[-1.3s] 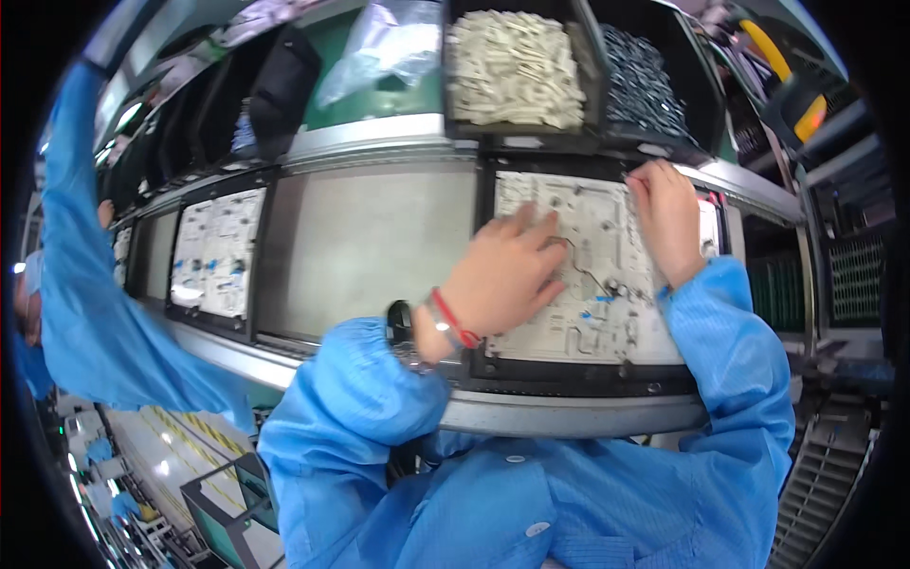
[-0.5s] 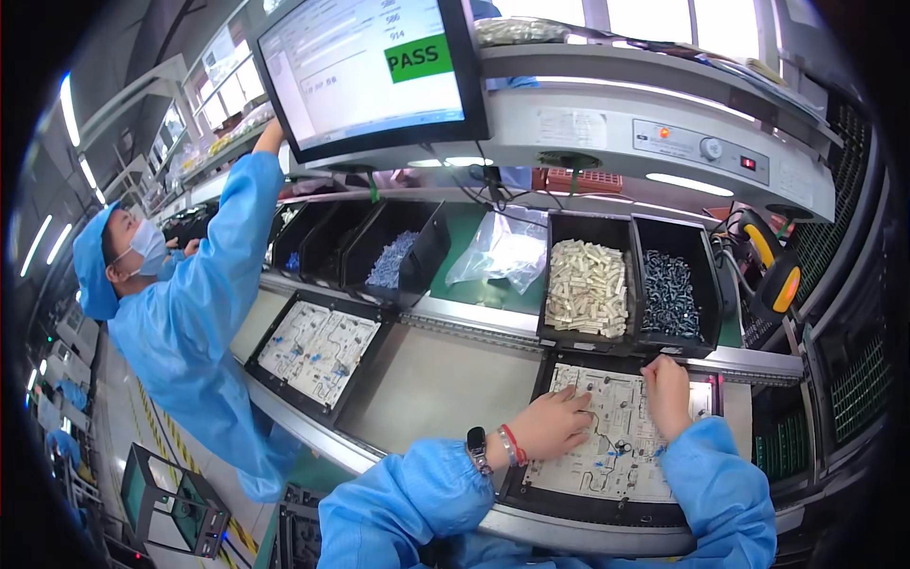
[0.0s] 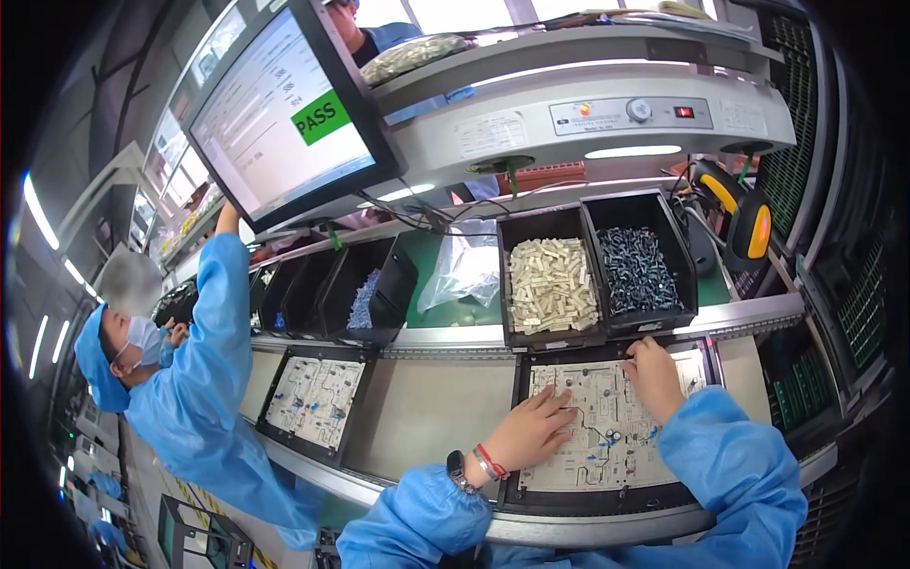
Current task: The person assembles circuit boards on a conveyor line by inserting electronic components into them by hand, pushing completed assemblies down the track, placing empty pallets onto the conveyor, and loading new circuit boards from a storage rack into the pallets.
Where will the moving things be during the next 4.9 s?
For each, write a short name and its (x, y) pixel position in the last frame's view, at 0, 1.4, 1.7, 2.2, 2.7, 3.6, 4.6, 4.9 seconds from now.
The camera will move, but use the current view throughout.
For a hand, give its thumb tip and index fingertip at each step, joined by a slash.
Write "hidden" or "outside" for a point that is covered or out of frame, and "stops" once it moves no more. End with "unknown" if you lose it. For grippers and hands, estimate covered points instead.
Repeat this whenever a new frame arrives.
left hand: (564, 437)/(575, 413) (517, 383)/(505, 359) (513, 389)/(510, 362) (556, 435)/(573, 400) (667, 413)/(668, 370) (673, 411)/(680, 363) (589, 408)/(571, 395) (587, 305)/(589, 297)
right hand: (627, 365)/(632, 357) (702, 358)/(700, 342) (695, 353)/(694, 344) (698, 350)/(697, 345) (692, 346)/(695, 345) (715, 488)/(704, 474) (667, 290)/(657, 271) (655, 292)/(651, 285)

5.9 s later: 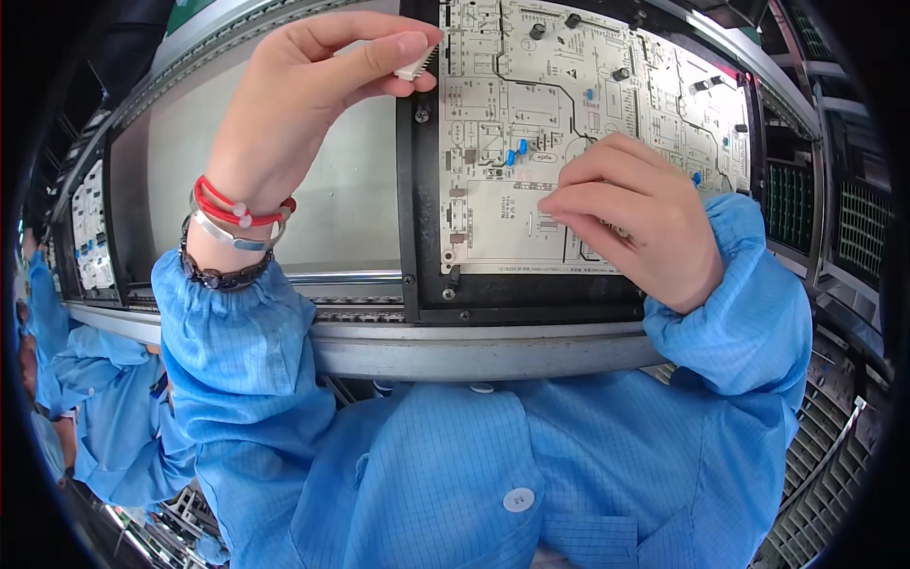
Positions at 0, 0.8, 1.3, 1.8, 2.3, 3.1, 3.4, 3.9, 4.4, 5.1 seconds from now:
white plastic connector: (415, 63) (462, 52) (503, 62) (537, 73) (564, 84) (593, 99) (586, 100) (572, 102) stops
white plastic connector: hidden hidden hidden hidden hidden hidden hidden outside outside (659, 58)
left hand: (389, 47)/(410, 36) (429, 67)/(464, 38) (517, 111)/(547, 76) (528, 115)/(552, 87) (549, 97)/(563, 67) (564, 122)/(586, 99) (588, 113)/(587, 97) outside unknown
right hand: (568, 217)/(559, 201) (564, 236)/(546, 207) (643, 134)/(611, 69) outside outside outside outside outside (735, 29)/(722, 13) (655, 222)/(654, 207)

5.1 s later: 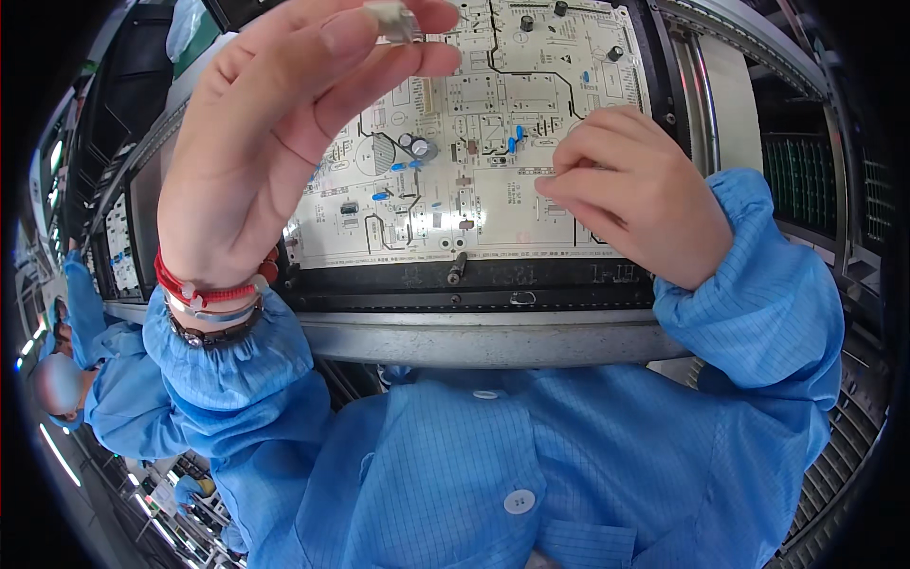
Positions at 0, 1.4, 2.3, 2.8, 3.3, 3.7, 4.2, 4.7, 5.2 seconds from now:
white circuit board: (455, 128) (455, 128) (360, 138) (346, 100) stops
black pallet frame: (455, 135) (455, 135) (362, 147) (368, 104) stops
black pallet frame: hidden hidden (380, 377) (466, 419) (624, 479) (677, 157) (736, 157) (726, 143) (739, 118)
white plastic connector: (392, 21) (599, 99) hidden hidden hidden hidden hidden hidden hidden
left hand: (285, 39)/(373, 0) (593, 112)/(603, 98) (266, 375)/(262, 377) (329, 462)/(314, 457) outside (530, 465)/(234, 290) (680, 66)/(692, 80) (650, 43)/(647, 45) (677, 65)/(684, 80)
right hand: (568, 201)/(555, 183) (701, 93)/(686, 74) (544, 123)/(545, 113) (667, 161)/(614, 128) (726, 469)/(688, 427) unknown

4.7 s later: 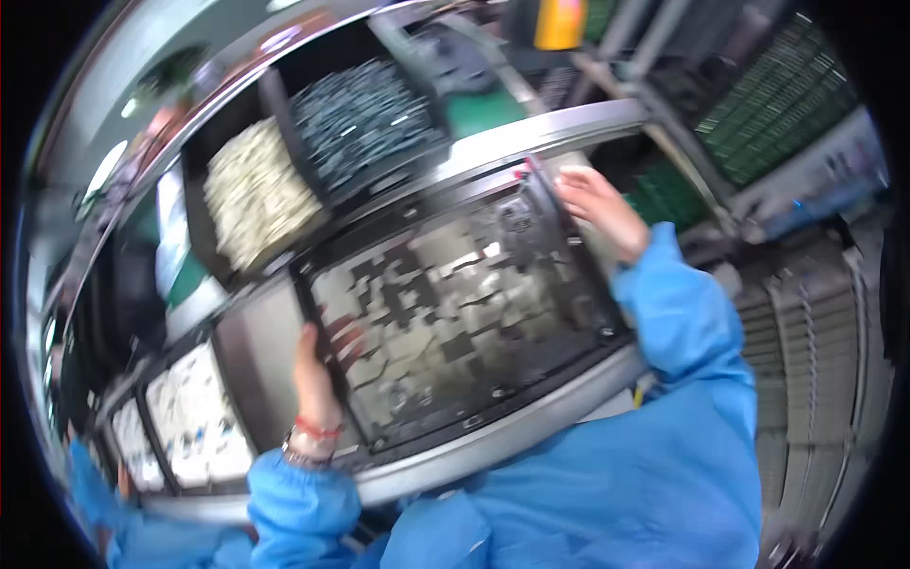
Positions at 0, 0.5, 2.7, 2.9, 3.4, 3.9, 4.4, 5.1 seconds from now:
black pallet frame: (455, 313) (473, 268) (501, 306) (477, 312) stops
white circuit board: hidden hidden (722, 236) (664, 193) (618, 142) (612, 130) (618, 128) (620, 122)
left hand: (306, 328)/(326, 309) (341, 317)/(373, 306) (353, 418)/(345, 361) (367, 423)/(351, 365) (437, 537)/(483, 488) (440, 522)/(483, 504) (441, 506)/(480, 489) (441, 492)/(475, 478)
right hand: (563, 187)/(555, 178) (865, 284)/(884, 270) (789, 338)/(785, 313) (735, 275)/(736, 237) (682, 223)/(677, 182) (675, 205)/(674, 174) (674, 223)/(678, 201) (658, 236)/(666, 215)

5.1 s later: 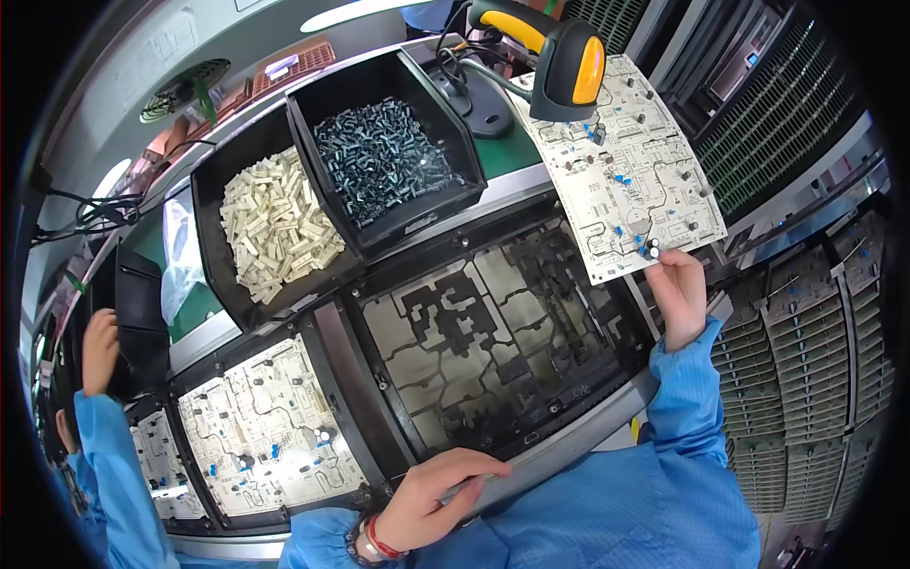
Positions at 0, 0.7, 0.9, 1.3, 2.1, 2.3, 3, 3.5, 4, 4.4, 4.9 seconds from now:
white circuit board: (626, 168) (608, 105) (602, 95) (612, 140) (705, 224) (670, 250) (525, 303) (506, 324) stops
left hand: (475, 484)/(506, 469) (475, 487)/(505, 474) (470, 476)/(495, 457) (439, 426)/(403, 392) (460, 394)/(426, 392) (469, 393)/(447, 390) (426, 416)/(423, 377) (449, 420)/(451, 395) (517, 349)/(525, 311) (550, 272)/(542, 223) (546, 271)/(535, 222)
right hand: (653, 266)/(661, 249) (598, 179)/(601, 174) (595, 164)/(595, 164) (619, 210)/(616, 198) (742, 302)/(725, 288) (717, 278)/(702, 262) (623, 239)/(608, 227) (586, 278)/(590, 245) (589, 199)/(586, 192) (570, 191)/(570, 188) (566, 211)/(565, 203)

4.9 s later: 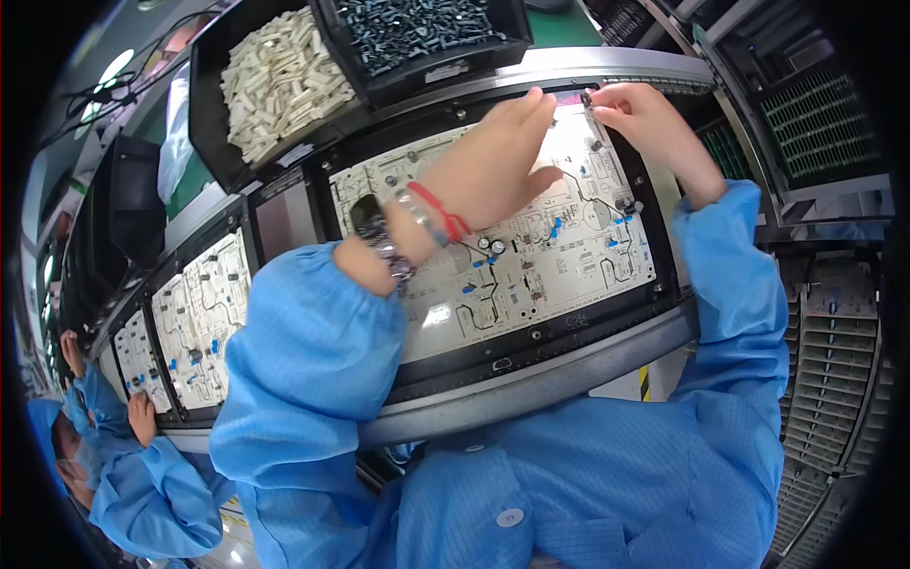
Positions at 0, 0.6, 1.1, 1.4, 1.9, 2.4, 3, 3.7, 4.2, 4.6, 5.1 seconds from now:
white plastic connector: hidden hidden hidden hidden hidden hidden hidden (359, 167) (334, 247) (315, 231) (317, 241)
small dark electronic components: hidden hidden hidden hidden hidden hidden hidden hidden hidden (447, 290) (467, 292)
left hand: (551, 173)/(544, 110) (329, 198)/(321, 158) (336, 185)/(339, 155) (328, 250)/(337, 220) (360, 370)/(367, 350) (351, 326)/(361, 306) (296, 97)/(303, 89) (328, 160)/(326, 103) (303, 241)/(319, 216) stops
right hand: (594, 114)/(595, 107) (472, 123)/(454, 113) (516, 239)/(483, 221) (559, 317)/(530, 304) (603, 279)/(580, 257) (647, 275)/(634, 260) (523, 27)/(486, 11) outside (447, 303)/(418, 301) (444, 293)/(417, 292) (448, 295)/(422, 292)

